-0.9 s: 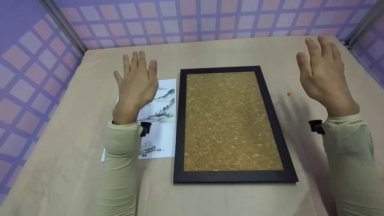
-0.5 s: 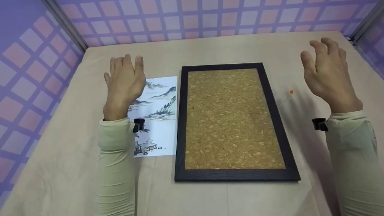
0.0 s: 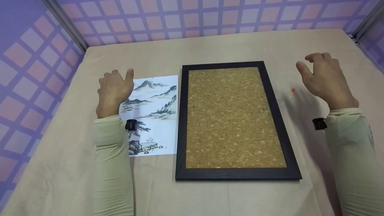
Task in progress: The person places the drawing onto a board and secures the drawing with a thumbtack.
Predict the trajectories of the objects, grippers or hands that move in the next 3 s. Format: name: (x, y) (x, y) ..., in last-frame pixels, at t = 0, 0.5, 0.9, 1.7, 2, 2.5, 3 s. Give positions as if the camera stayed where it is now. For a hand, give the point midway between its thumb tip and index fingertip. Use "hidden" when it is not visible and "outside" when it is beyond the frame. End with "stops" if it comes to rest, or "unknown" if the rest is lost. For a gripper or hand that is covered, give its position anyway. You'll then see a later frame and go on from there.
ink landscape drawing on white paper: (146, 113) (146, 113) (146, 113) (146, 113) (147, 114) (139, 103) (143, 83)
left hand: (123, 69) (124, 85) (126, 96) (123, 103) (119, 101) (106, 82) (104, 64)
right hand: (302, 57) (294, 76) (291, 85) (289, 90) (290, 90) (288, 90) (292, 82)

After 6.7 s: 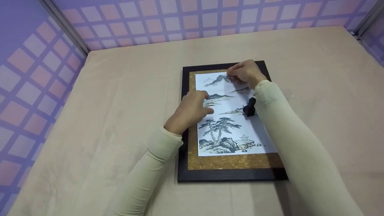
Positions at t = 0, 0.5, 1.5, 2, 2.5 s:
left hand: (209, 103) (208, 124) stops

